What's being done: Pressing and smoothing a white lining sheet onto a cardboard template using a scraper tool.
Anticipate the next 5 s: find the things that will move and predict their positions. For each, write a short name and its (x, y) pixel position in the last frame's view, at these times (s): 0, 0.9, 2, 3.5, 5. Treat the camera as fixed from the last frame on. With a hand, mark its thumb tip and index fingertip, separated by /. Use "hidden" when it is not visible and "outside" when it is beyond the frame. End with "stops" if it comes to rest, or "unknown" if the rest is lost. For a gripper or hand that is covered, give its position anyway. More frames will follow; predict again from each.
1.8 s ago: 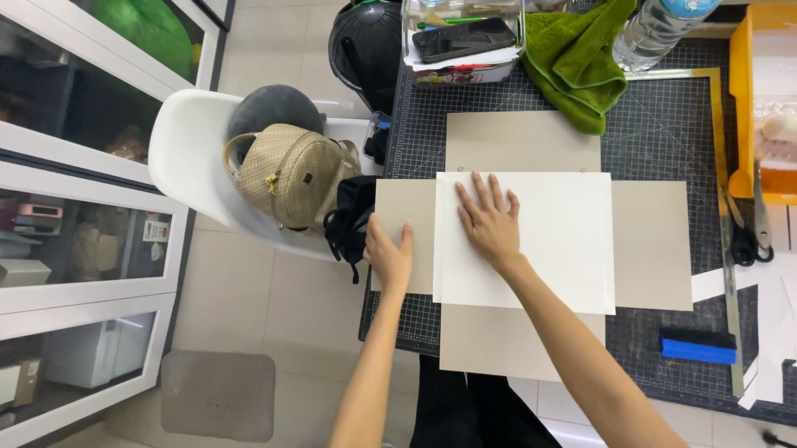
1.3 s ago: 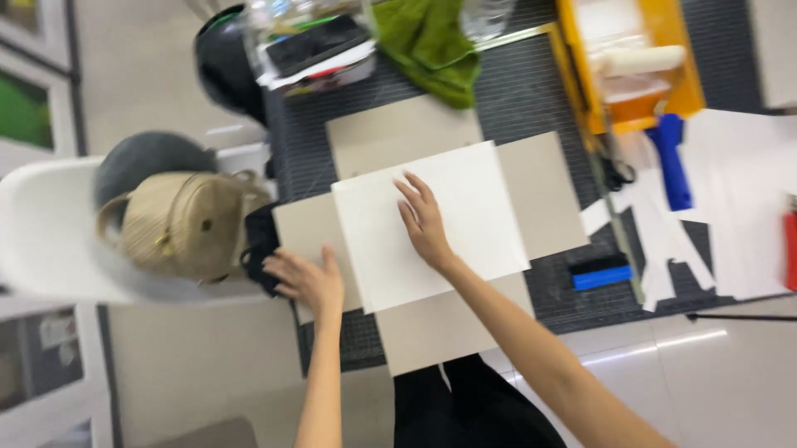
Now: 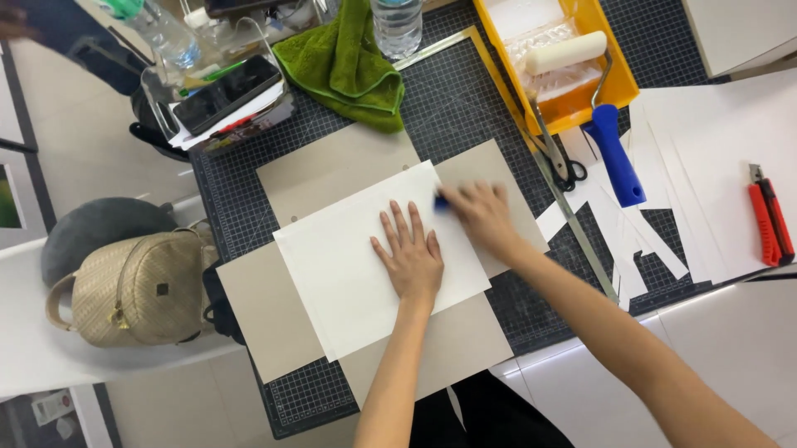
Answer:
blue scraper: (445, 202) (438, 153) (484, 273) (291, 254) (302, 300)
left hand: (433, 234)/(413, 205) (433, 234)/(413, 206) (436, 232)/(415, 204) (427, 401)/(417, 340) (436, 393)/(425, 339)
right hand: (454, 207)/(439, 189) (445, 160)/(435, 133) (492, 274)/(474, 270) (323, 246)/(291, 241) (323, 292)/(321, 299)

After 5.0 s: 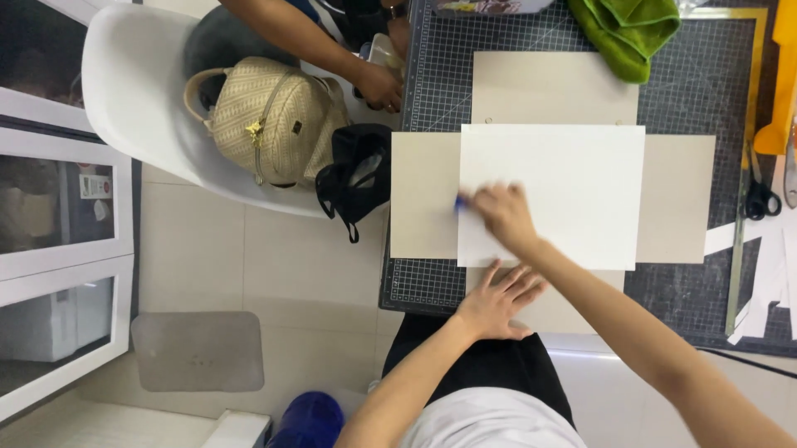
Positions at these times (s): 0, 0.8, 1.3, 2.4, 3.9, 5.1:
blue scraper: (463, 200) (473, 224) (477, 123) (488, 232) (586, 226) (516, 134)
left hand: (530, 334)/(544, 286) (528, 333)/(542, 288) (530, 332)/(549, 285) (520, 335)/(542, 304) (479, 205)/(473, 172) (479, 205)/(476, 174)
right hand: (479, 202)/(472, 208) (485, 220)/(475, 223) (480, 128)/(474, 108) (499, 229)/(483, 227) (577, 233)/(589, 217) (512, 149)/(519, 125)

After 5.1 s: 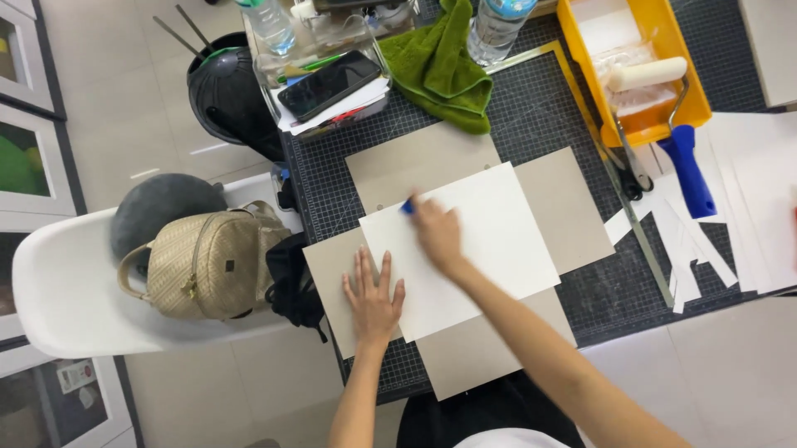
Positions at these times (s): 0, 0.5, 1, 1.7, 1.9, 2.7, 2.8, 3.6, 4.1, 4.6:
blue scraper: (410, 207) (379, 216) (471, 185) (415, 331) (518, 279) (508, 176) (508, 153) (612, 169) stops
paint roller with blue handle: (675, 124) (675, 124) (675, 124) (675, 124) (675, 124) (675, 124) (675, 124) (675, 124) (687, 115) (713, 44)
metal spatula tool: (630, 156) (630, 156) (630, 156) (630, 156) (630, 156) (630, 156) (630, 156) (630, 156) (648, 142) (667, 128)
left hand: (402, 280)/(390, 253) (405, 282)/(389, 254) (385, 281)/(374, 257) (382, 291)/(358, 257) (383, 283)/(373, 255) (401, 283)/(385, 252) (398, 284)/(384, 254) (642, 358)/(662, 327) (669, 187)/(663, 142) (650, 158)/(660, 144)
right hand: (415, 217)/(412, 196) (382, 225)/(381, 199) (470, 193)/(484, 170) (423, 326)/(404, 318) (522, 286)/(526, 269) (525, 174)/(498, 163) (514, 151)/(501, 134) (579, 271)/(563, 262) (668, 180)/(686, 131) (702, 101)/(710, 62)

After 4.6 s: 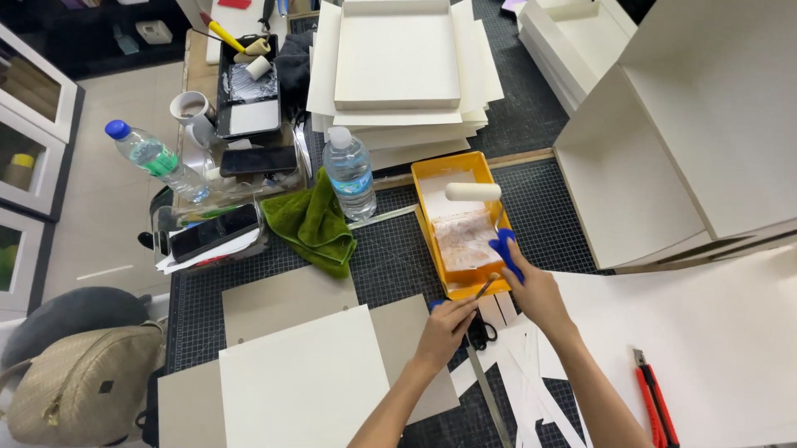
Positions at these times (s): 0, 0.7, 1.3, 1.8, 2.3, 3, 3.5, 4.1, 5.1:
cross-shaped cardboard template with white lining sheet: (306, 392) (306, 392) (306, 392) (306, 392) (306, 392) (308, 392) (276, 440) (290, 409) (263, 430)
paint roller with blue handle: (497, 229) (486, 243) (502, 267) (486, 225) (509, 273) outside outside outside outside
metal spatula tool: (483, 290) (476, 281) (480, 286) (482, 283) (482, 286) (457, 303) stops
left hand: (473, 315)/(481, 303) (478, 306)/(475, 294) (468, 304)/(474, 298) (472, 301)/(477, 294) (476, 300)/(479, 292) outside outside outside/(140, 436) (306, 441)/(288, 405)
right hand: (498, 272)/(503, 240) (494, 275)/(490, 250) (527, 297)/(519, 272) (501, 255)/(496, 232) (529, 296)/(521, 273) outside outside outside outside

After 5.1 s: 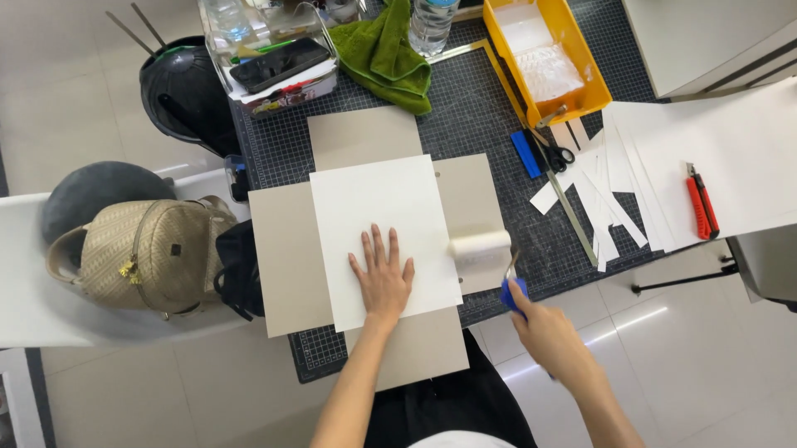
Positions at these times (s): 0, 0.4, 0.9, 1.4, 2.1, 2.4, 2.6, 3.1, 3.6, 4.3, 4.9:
paint roller with blue handle: (511, 276) (506, 263) (482, 200) (482, 199) (479, 192) (493, 251) (505, 299) (514, 328) (511, 315) (523, 333) (527, 330)
right hand: (516, 313)/(510, 281) (519, 302)/(513, 272) (490, 232)/(487, 210) (490, 231)/(488, 205) (482, 224)/(481, 201) (498, 291)/(494, 260) (512, 345)/(507, 307) (524, 380)/(520, 337) (514, 364)/(510, 326) (524, 383)/(528, 343) (530, 380)/(529, 341)

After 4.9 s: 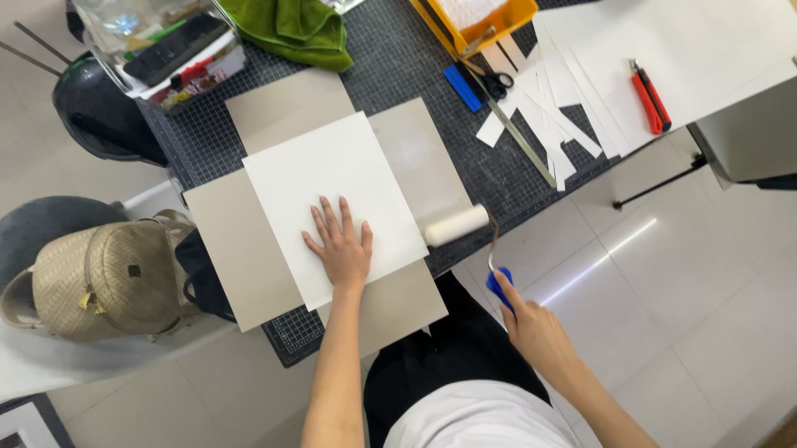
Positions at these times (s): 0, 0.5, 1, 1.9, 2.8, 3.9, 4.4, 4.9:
paint roller with blue handle: (492, 263) (450, 169) (434, 116) (449, 171) (412, 119) (485, 223) (508, 261) (543, 24)
left hand: (365, 225)/(343, 200) (365, 229)/(344, 204) (367, 225)/(347, 200) (367, 226)/(347, 201) (368, 225)/(347, 201) (364, 225)/(341, 200) (364, 223)/(342, 199) (405, 366)/(391, 308)
right hand: (503, 310)/(496, 273) (460, 206)/(453, 178) (447, 148)/(442, 121) (459, 211)/(450, 182) (423, 143)/(418, 121) (501, 262)/(492, 228) (529, 299)/(517, 265) (551, 60)/(550, 25)

